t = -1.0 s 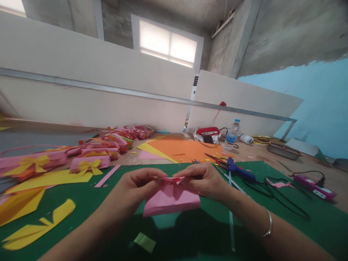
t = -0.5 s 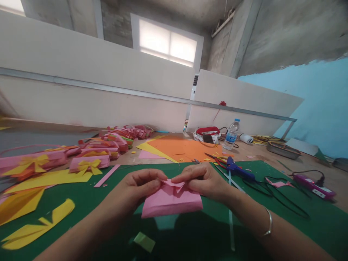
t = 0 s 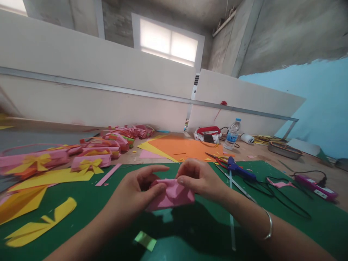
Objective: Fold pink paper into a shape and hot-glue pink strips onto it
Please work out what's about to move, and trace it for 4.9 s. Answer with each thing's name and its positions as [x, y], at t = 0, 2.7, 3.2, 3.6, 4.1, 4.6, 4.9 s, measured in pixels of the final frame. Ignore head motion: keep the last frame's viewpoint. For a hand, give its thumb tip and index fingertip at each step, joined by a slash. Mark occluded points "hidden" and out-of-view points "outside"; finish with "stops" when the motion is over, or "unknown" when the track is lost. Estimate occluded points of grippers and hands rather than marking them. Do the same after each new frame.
folded pink paper pouch: [171, 194] [170, 193] [178, 193] [162, 191] [173, 185] [168, 190] [166, 192]
blue hot glue gun: [238, 169] [238, 169] [238, 169] [238, 169] [238, 169] [238, 169] [229, 163]
left hand: [171, 185]/[169, 172] [163, 171]/[156, 188] [158, 200]/[159, 201] [165, 186]/[166, 178] [173, 200]/[175, 202] unknown
right hand: [178, 182]/[175, 180] [172, 195]/[170, 183] [176, 179]/[179, 189] [172, 188]/[177, 192] [169, 199]/[175, 201] [225, 149]/[219, 144] [228, 165]/[228, 162]

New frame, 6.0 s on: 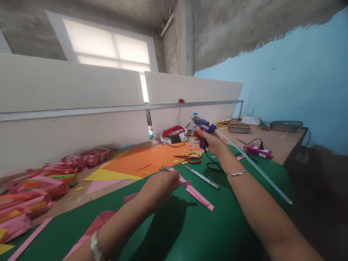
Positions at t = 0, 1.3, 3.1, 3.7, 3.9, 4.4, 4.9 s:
blue hot glue gun: [204, 128] [138, 200] [142, 199] [145, 194] [143, 202] [140, 222] [136, 223]
long pink paper strip: [160, 189] [103, 228] hidden [98, 239] [98, 239] [96, 243] [92, 249]
left hand: [178, 181]/[175, 188] [100, 209]/[111, 203] unknown
right hand: [196, 129]/[194, 134] [143, 216]/[158, 209] [144, 216]/[158, 208] [146, 206]/[161, 202] [144, 216]/[159, 209] [138, 249]/[155, 227] [138, 244]/[157, 230]

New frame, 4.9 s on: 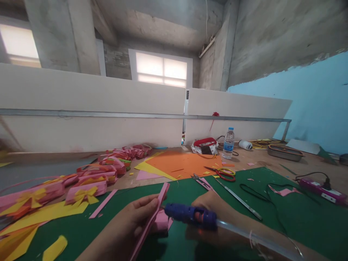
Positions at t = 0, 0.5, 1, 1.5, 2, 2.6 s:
blue hot glue gun: [192, 215] [188, 231] [200, 180] [195, 188] [208, 169] [193, 214]
long pink paper strip: [148, 224] [143, 228] [166, 231] [170, 244] [176, 225] [153, 210]
right hand: [190, 236]/[204, 231] [183, 258]/[197, 248] [185, 192]/[188, 196] [182, 213]/[184, 201] [191, 182]/[196, 176] [192, 260]/[185, 249]

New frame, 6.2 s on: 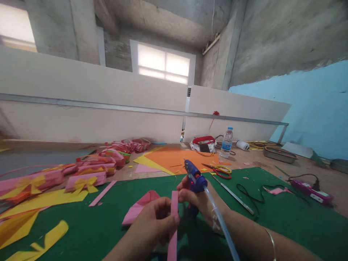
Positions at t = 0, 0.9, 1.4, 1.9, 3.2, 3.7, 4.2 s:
folded pink paper pouch: [140, 207] [140, 207] [140, 207] [140, 207] [140, 207] [140, 207] [160, 209]
blue hot glue gun: [195, 178] [188, 199] [190, 200] [190, 199] [249, 184] [259, 188] [259, 188]
long pink paper strip: [173, 226] [154, 229] [152, 230] [152, 230] hidden [166, 224] [200, 179]
left hand: [185, 217]/[177, 213] [167, 197]/[169, 188] [165, 197]/[167, 187] [168, 196]/[170, 196] unknown
right hand: [178, 193]/[182, 185] [183, 235]/[184, 221] [184, 236]/[186, 219] [185, 241]/[185, 219] [262, 195]/[258, 191] [138, 203]/[144, 197] [181, 161]/[183, 165]

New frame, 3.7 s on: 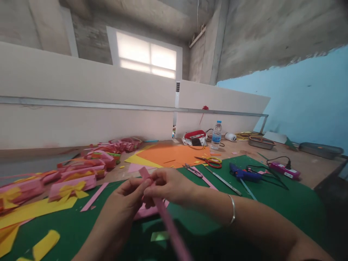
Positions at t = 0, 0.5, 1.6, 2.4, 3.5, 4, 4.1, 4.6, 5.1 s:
folded pink paper pouch: [149, 210] [158, 202] [153, 167] [155, 168] [158, 175] [162, 178] [160, 178] [154, 181] [150, 179]
long pink paper strip: [165, 214] [193, 171] [178, 148] [178, 157] [171, 166] [174, 167] [175, 166] [170, 169] [164, 171]
left hand: [155, 179]/[150, 189] [164, 206]/[163, 203] [151, 180]/[155, 165] [145, 186]/[153, 173] unknown
right hand: [136, 199]/[141, 193] [174, 156]/[177, 159] [181, 151]/[176, 153] [183, 158]/[177, 152] [173, 170]/[170, 171] [170, 178]/[171, 176] [170, 177]/[172, 176] [169, 180]/[169, 178] [169, 180]/[163, 168]

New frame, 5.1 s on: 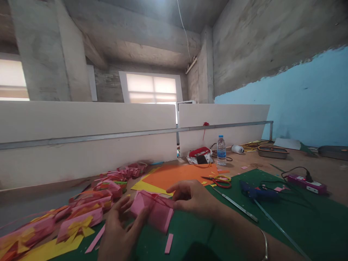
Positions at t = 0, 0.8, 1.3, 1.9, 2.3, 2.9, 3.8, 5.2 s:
folded pink paper pouch: [153, 210] [162, 202] [163, 208] [156, 211] [159, 216] [160, 216] [161, 221] [133, 212]
left hand: [146, 202]/[130, 196] [158, 224]/[162, 213] [163, 216]/[166, 220] [147, 207]/[147, 220] [144, 204]/[143, 217] [151, 206]/[150, 217] [149, 205]/[151, 214] unknown
right hand: [172, 209]/[166, 196] [162, 218]/[155, 198] [167, 212]/[156, 197] [171, 209]/[164, 195] [177, 198]/[178, 197] [174, 205]/[173, 197] [175, 220]/[169, 206] [145, 231]/[144, 228]

